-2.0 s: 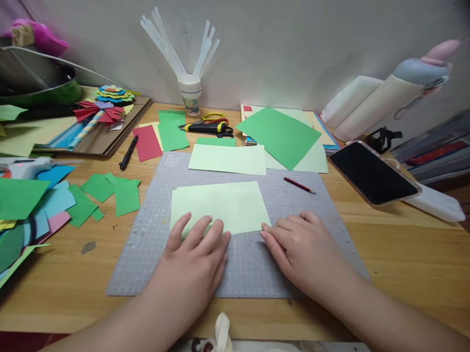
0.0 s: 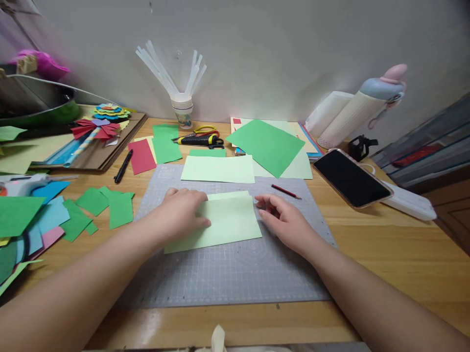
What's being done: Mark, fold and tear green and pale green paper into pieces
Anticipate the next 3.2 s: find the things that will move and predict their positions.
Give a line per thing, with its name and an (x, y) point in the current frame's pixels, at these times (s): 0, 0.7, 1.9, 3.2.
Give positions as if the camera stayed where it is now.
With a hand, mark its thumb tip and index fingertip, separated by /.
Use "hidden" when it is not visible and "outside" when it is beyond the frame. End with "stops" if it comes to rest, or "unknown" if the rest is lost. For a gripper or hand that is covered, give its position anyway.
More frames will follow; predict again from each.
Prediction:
left hand: (207, 219)/(204, 211) (240, 202)/(232, 201) (244, 200)/(235, 201) (244, 198)/(235, 201)
right hand: (262, 211)/(254, 199) (257, 220)/(248, 202) (257, 220)/(252, 200) (263, 211)/(250, 197)

